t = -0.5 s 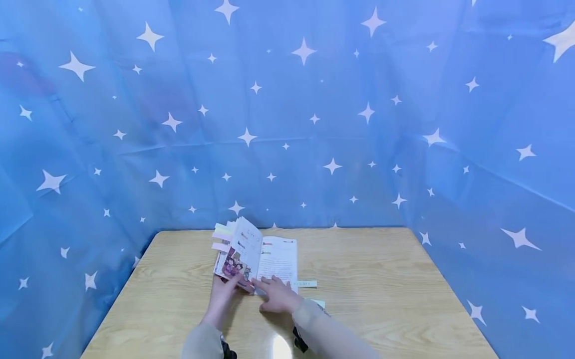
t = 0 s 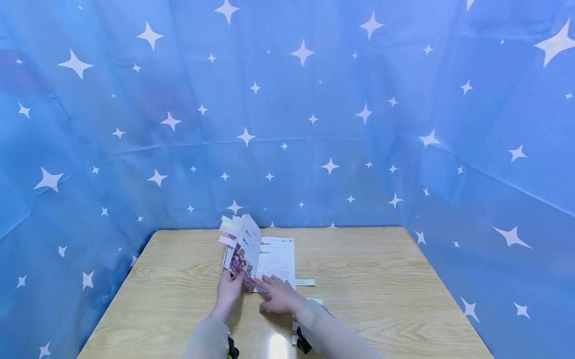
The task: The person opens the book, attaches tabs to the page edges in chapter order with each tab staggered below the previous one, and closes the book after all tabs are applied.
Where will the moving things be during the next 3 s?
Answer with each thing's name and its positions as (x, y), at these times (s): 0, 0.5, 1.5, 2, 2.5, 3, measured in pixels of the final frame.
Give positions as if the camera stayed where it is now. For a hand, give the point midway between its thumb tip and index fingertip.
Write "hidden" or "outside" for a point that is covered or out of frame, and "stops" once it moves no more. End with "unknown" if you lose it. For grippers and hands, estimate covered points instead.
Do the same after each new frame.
pink illustrated book with tabs: (256, 261) (263, 260) (281, 262) (269, 263) stops
left hand: (247, 268) (261, 263) (293, 280) (291, 287) (279, 290) (275, 288)
right hand: (264, 294) (292, 295) (306, 280) (289, 299) (282, 303) (279, 304)

